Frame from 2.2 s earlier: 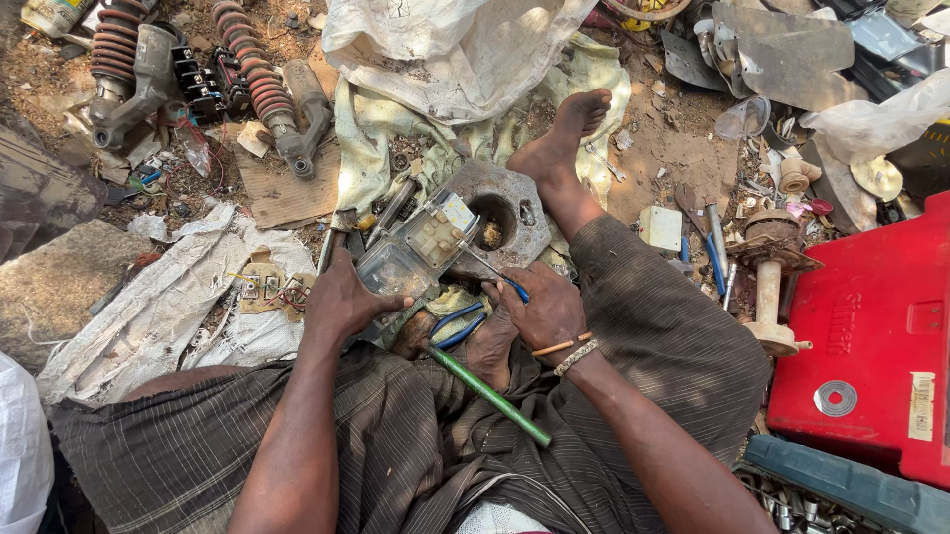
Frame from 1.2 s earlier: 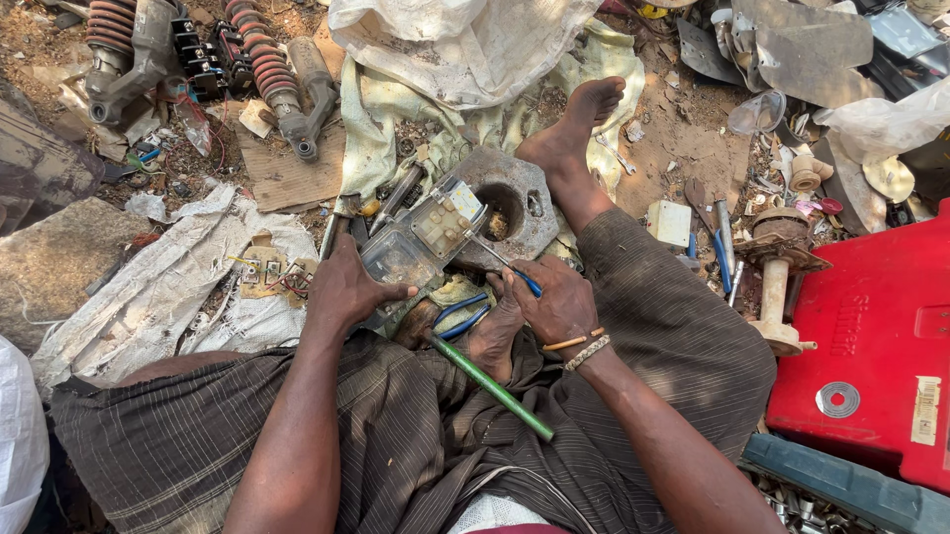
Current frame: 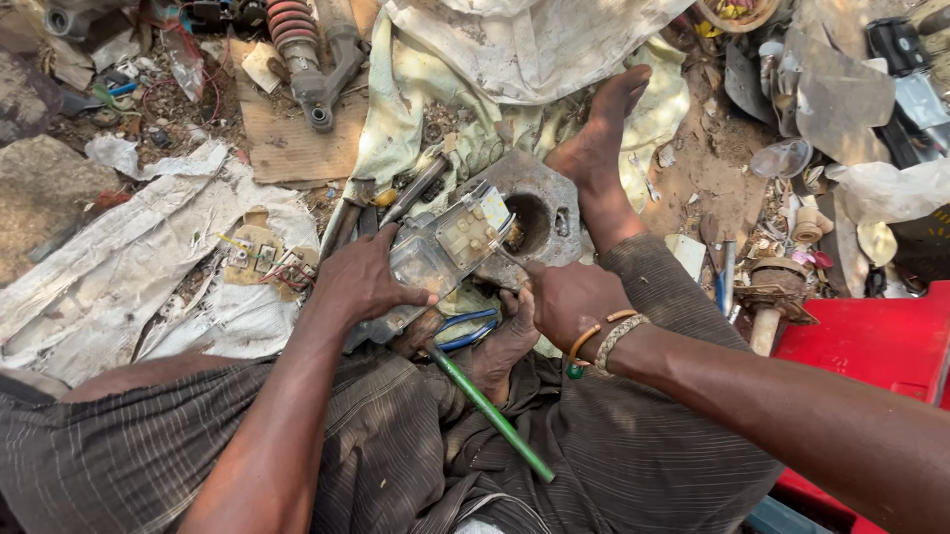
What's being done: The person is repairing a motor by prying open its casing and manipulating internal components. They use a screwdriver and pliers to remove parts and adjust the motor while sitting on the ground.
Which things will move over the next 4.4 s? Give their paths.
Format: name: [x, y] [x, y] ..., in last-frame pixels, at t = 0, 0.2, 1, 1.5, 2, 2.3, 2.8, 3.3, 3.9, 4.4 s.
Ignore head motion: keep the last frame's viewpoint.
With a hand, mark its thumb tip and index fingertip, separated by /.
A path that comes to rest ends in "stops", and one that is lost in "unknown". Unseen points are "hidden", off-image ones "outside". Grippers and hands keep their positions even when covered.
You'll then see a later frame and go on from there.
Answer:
blue-handled screwdriver: [525, 267] [534, 276] [533, 302] [531, 289] [523, 258] [534, 261] [520, 290] [519, 280] stops
left hand: [437, 306]/[386, 227] [437, 298]/[391, 214] [427, 312]/[379, 230] [425, 311]/[376, 230] [432, 300]/[381, 224] [428, 306]/[384, 239] stops
right hand: [538, 290]/[536, 268] [534, 291]/[529, 251] [525, 308]/[534, 293] [527, 300]/[534, 285] [528, 269]/[532, 262] [547, 298]/[530, 254] [522, 290]/[525, 275] [523, 290]/[528, 275] [519, 297]/[523, 280] [520, 288]/[522, 272]

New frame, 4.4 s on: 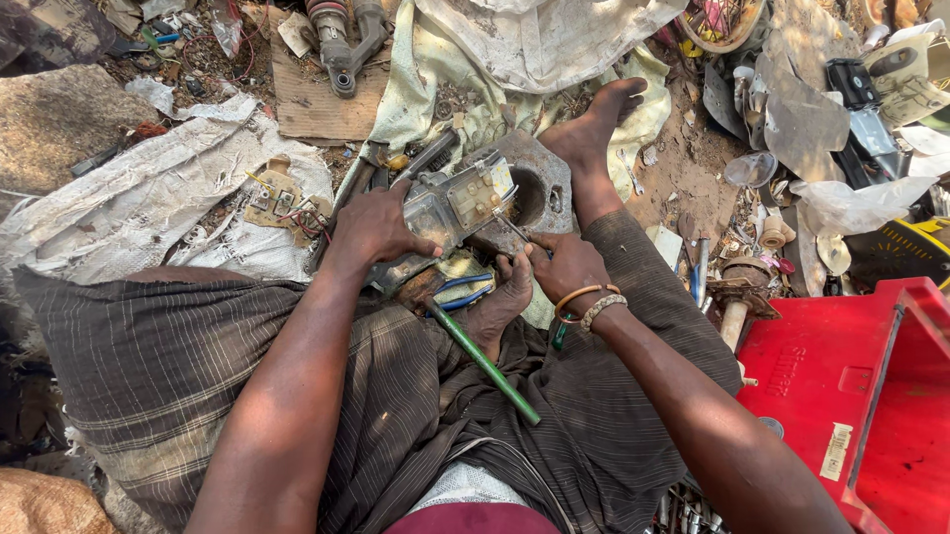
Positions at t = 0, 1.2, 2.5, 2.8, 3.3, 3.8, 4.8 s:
grey motor casing with wires: [435, 218] [418, 209] [489, 204] [499, 203] [526, 181] [558, 157] [563, 145]
blue-handled screwdriver: [528, 240] [539, 320] [568, 266] [569, 236] [562, 231] [583, 238] [566, 232]
left hand: [439, 261]/[399, 187] [423, 256]/[374, 184] [498, 235]/[477, 185] [505, 234]/[485, 185] [493, 175]/[454, 129] [583, 107]/[552, 52] [587, 85]/[553, 38]
right hand: [531, 249]/[533, 239] [530, 331]/[536, 318] [571, 271]/[571, 262] [566, 240]/[565, 232] [558, 240]/[558, 233] [585, 241]/[583, 236] [571, 234]/[562, 235]

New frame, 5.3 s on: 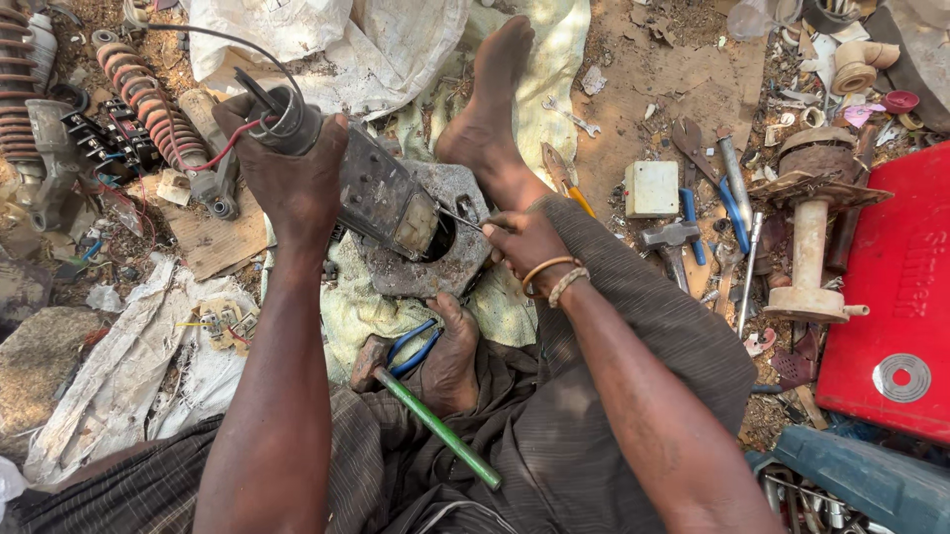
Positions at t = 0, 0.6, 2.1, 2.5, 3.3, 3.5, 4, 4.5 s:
grey motor casing with wires: [365, 181] [359, 174] [338, 186] [336, 180] [347, 179] [345, 228] [258, 252] [309, 297]
blue-handled screwdriver: [484, 227] [485, 218] [480, 231] [480, 224] [505, 231] [529, 326] [489, 381] [489, 381]
left hand: [342, 119]/[271, 110] [335, 121]/[255, 104] [300, 121]/[240, 109] [303, 124]/[225, 99] [311, 142]/[266, 126] [319, 192]/[266, 162] [193, 276]/[119, 214] [262, 345]/[277, 341]
right hand: [487, 230]/[486, 225] [501, 249]/[490, 227] [485, 226]/[496, 246] [482, 222]/[491, 237] [514, 265]/[518, 257] [531, 331]/[538, 323] [475, 308]/[489, 274] [407, 296]/[381, 264]

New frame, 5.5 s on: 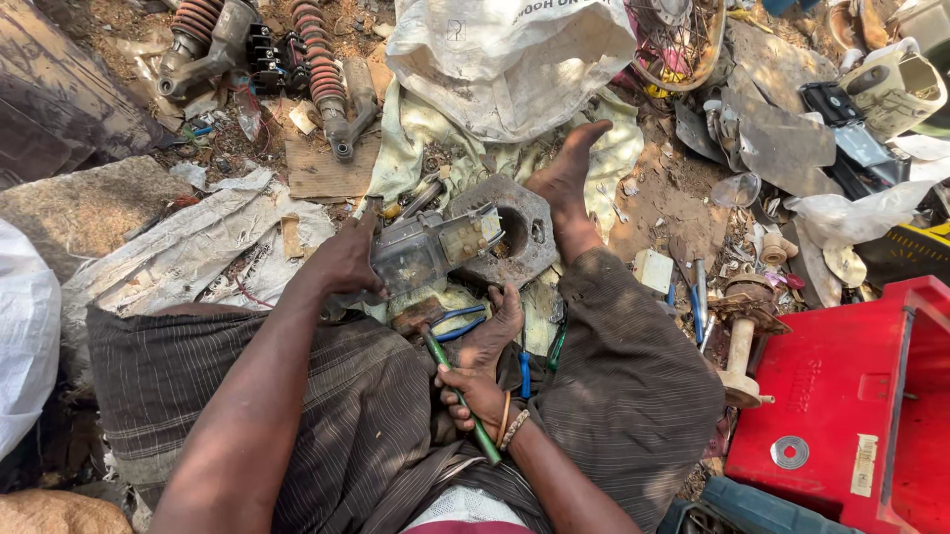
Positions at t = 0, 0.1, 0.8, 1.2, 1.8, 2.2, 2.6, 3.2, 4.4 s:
grey motor casing with wires: [411, 257] [414, 260] [410, 235] [408, 232] [415, 226] [417, 233] [409, 232] [413, 231] [397, 235]
green-handled hammer: [453, 381] [457, 379] [640, 249] [513, 261] [536, 245] [801, 236] [792, 186] [787, 222] [738, 164]
left hand: [386, 299]/[377, 223] [382, 300]/[381, 223] [377, 279]/[389, 209] [377, 279]/[388, 210] [379, 275]/[394, 205] [379, 273]/[393, 205] [376, 268]/[393, 205] [379, 274]/[393, 205] [366, 282]/[376, 211]
right hand: [443, 366]/[441, 384] [445, 362]/[441, 381] [615, 302]/[597, 299] [503, 278]/[515, 294] [517, 267]/[525, 277] [585, 195]/[589, 211] [714, 217]/[693, 240] [741, 169]/[707, 195] [683, 220]/[660, 245]

